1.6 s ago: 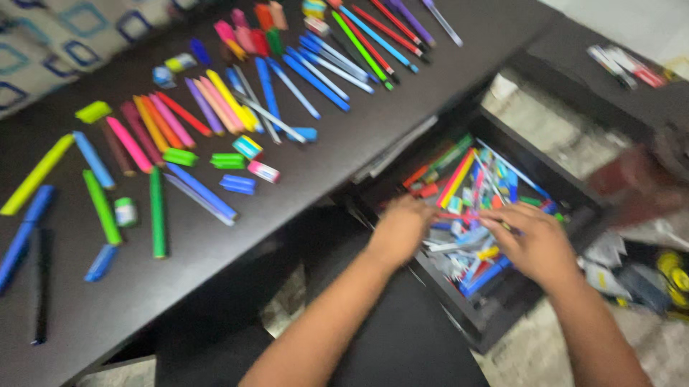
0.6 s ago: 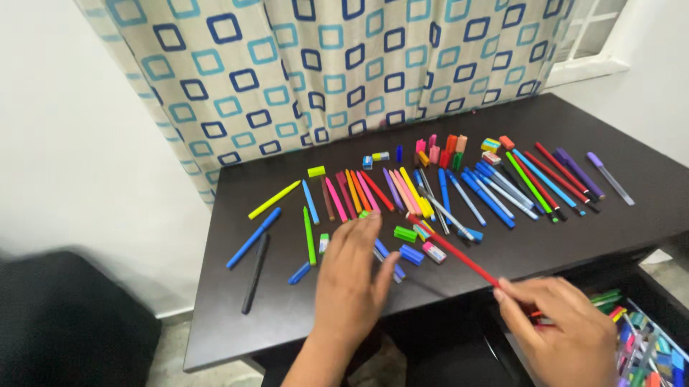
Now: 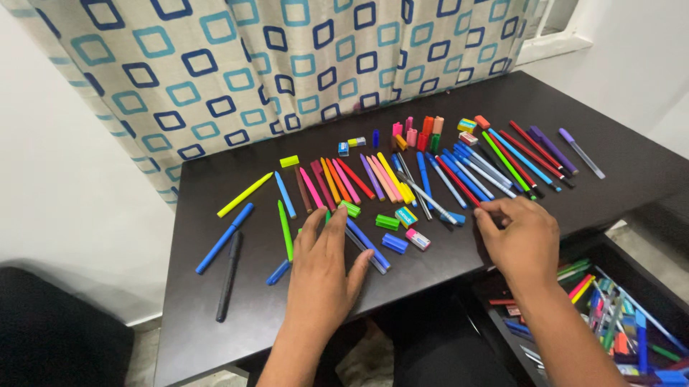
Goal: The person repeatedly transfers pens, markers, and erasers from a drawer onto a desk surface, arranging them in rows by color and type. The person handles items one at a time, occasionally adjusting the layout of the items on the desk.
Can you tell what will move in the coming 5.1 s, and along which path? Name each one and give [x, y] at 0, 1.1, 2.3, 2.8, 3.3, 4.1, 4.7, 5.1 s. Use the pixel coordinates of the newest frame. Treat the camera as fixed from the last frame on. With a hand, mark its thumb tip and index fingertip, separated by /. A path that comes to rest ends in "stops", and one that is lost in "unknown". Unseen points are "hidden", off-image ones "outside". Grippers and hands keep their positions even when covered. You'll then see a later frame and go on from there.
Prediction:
pink pencil: [579, 286] [579, 286] [585, 287] [598, 272] [600, 206] [511, 151] [522, 157] [522, 157]
left hand: [370, 254]/[339, 208] [562, 334]/[552, 307] [561, 324]/[545, 317] [592, 322]/[575, 325] [572, 281]/[568, 266] [503, 233]/[487, 183] [505, 231]/[489, 190] [506, 234]/[493, 194]
right hand: [479, 212]/[486, 206] [591, 300]/[591, 306] [583, 292]/[585, 298] [589, 310]/[588, 308] [583, 262]/[581, 261] [536, 172]/[541, 172] [574, 207]/[615, 190] [583, 294]/[601, 290]

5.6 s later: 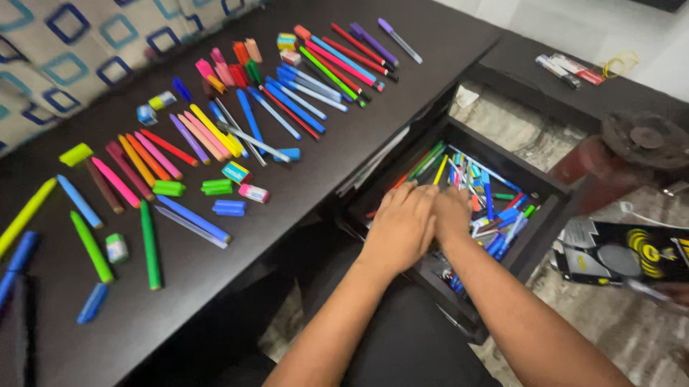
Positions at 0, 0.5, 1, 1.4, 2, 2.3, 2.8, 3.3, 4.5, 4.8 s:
yellow pencil: [440, 172] [434, 187] [435, 229] [505, 174] [343, 56] [336, 64] [343, 62] [339, 68] stops
left hand: [432, 221]/[435, 186] [411, 221]/[408, 193] [416, 224]/[420, 211] [425, 220]/[420, 185] [342, 145]/[320, 107] [341, 145]/[319, 112] stops
right hand: [430, 204]/[437, 200] [424, 210]/[438, 222] [458, 255]/[455, 250] [578, 210]/[576, 198] [384, 95]/[391, 86] [365, 84]/[371, 80] [372, 84]/[372, 79] [373, 81]/[377, 76] [453, 206]/[461, 200] [448, 210]/[459, 202]

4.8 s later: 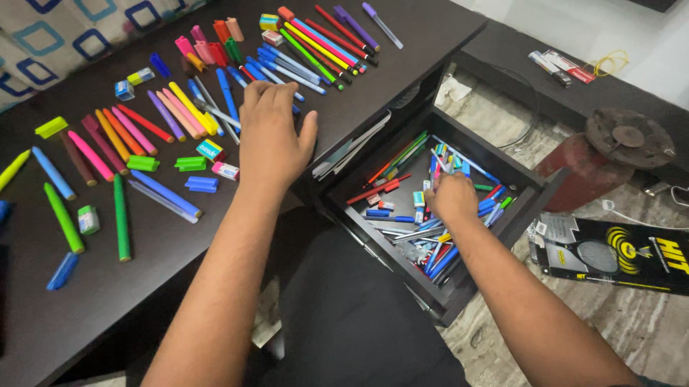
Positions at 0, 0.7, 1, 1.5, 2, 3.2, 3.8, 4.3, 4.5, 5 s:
blue-capped grey pen: [436, 177] [443, 145] [441, 166] [388, 201] [378, 178] [251, 88] [248, 97] stops
left hand: [314, 117]/[294, 85] [309, 118]/[291, 87] [306, 130]/[285, 93] [107, 290]/[64, 271] outside [243, 147]/[223, 112] [241, 141]/[214, 103] [344, 191]/[331, 136] [384, 202]/[392, 164] [408, 203]/[392, 155]
right hand: [427, 193]/[438, 185] [440, 162]/[443, 159] [433, 167]/[443, 162] [379, 225]/[375, 206] [365, 216]/[381, 192] [253, 97]/[253, 87] [269, 96]/[261, 79] [336, 174]/[383, 127] [410, 158]/[420, 142] [437, 183]/[429, 174]

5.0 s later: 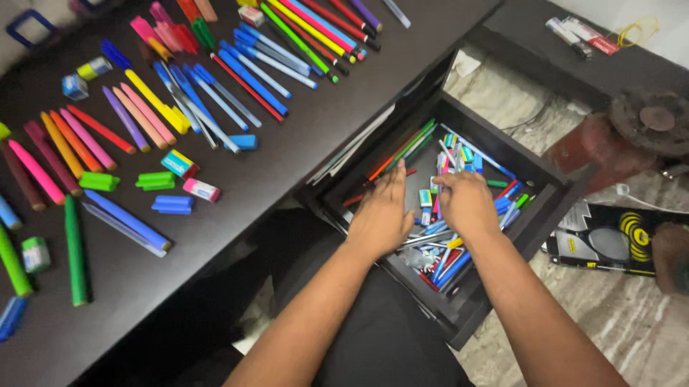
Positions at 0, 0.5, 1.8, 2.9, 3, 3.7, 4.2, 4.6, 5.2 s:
purple-capped grey pen: hidden [434, 188] [393, 187] [466, 157] [475, 145] [234, 77] [238, 89] stops
white pen with blue cap: [211, 123] [211, 123] [211, 123] [211, 123] [211, 123] [211, 123] [211, 123] [205, 126] [176, 108]
left hand: [412, 219]/[397, 165] [408, 223]/[399, 173] [394, 201]/[392, 184] [349, 246]/[353, 210] [327, 253]/[330, 216] [219, 165]/[204, 141] [173, 146]/[167, 109] [114, 133]/[96, 95] [123, 141]/[111, 101]
right hand: [445, 194]/[436, 183] [443, 196]/[429, 193] [418, 200]/[407, 203] [494, 191]/[496, 187] [497, 191]/[499, 186] [223, 98]/[235, 94] [227, 115]/[232, 110] [215, 154]/[214, 141] [165, 155]/[172, 142]

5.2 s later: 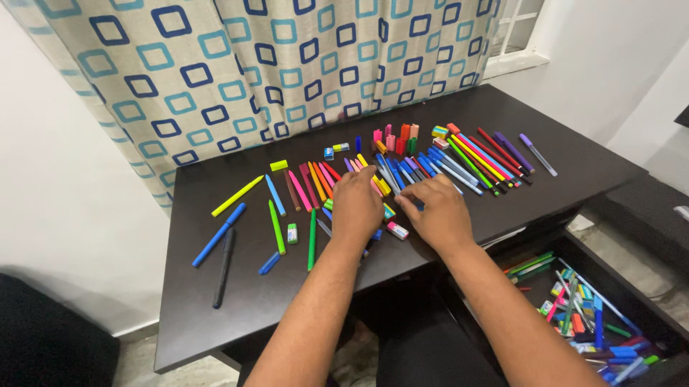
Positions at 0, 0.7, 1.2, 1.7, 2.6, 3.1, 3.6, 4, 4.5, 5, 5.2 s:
green pen: hidden hidden hidden hidden [557, 279] [566, 279] [564, 275] [555, 264] [551, 232] [454, 170] [454, 171]
left hand: [370, 189]/[373, 168] [372, 187]/[371, 161] [519, 258]/[528, 218] [554, 317]/[540, 269] [543, 308]/[538, 281] [543, 305]/[539, 294] [542, 290]/[547, 252] [479, 202]/[470, 177] [466, 213]/[454, 192] stops
right hand: [399, 201]/[405, 195] [447, 243]/[493, 220] [552, 280]/[568, 276] [572, 302]/[567, 284] [558, 293]/[566, 281] [570, 275]/[580, 256] [587, 279]/[594, 277] [583, 285]/[591, 291] [578, 264]/[584, 270] [466, 184]/[474, 183] [463, 190]/[469, 186]

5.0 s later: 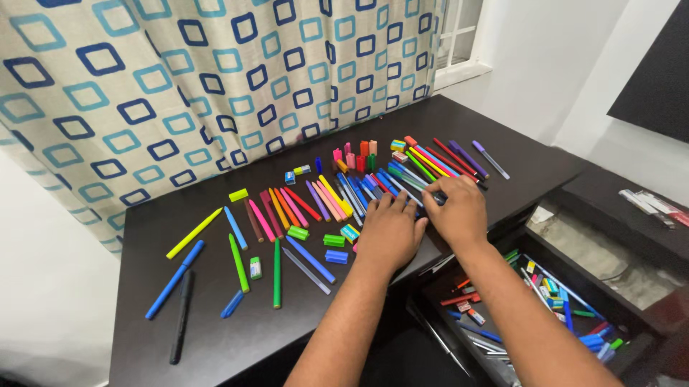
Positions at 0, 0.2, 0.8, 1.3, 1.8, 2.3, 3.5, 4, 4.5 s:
slim grey pen: hidden hidden hidden hidden hidden [535, 270] [503, 254] [512, 250] [533, 253]
left hand: [426, 222]/[412, 200] [426, 222]/[413, 199] [425, 219]/[412, 196] [425, 216]/[414, 190] [511, 253]/[507, 217] [518, 296]/[493, 253] [499, 290]/[500, 277] [513, 287]/[513, 265] [413, 223]/[398, 188]
right hand: [425, 191]/[432, 189] [423, 197]/[428, 192] [445, 206]/[442, 189] [464, 268]/[512, 239] [563, 289]/[556, 278] [532, 293]/[533, 285] [510, 283]/[506, 271] [521, 275]/[524, 255] [529, 275]/[536, 262]

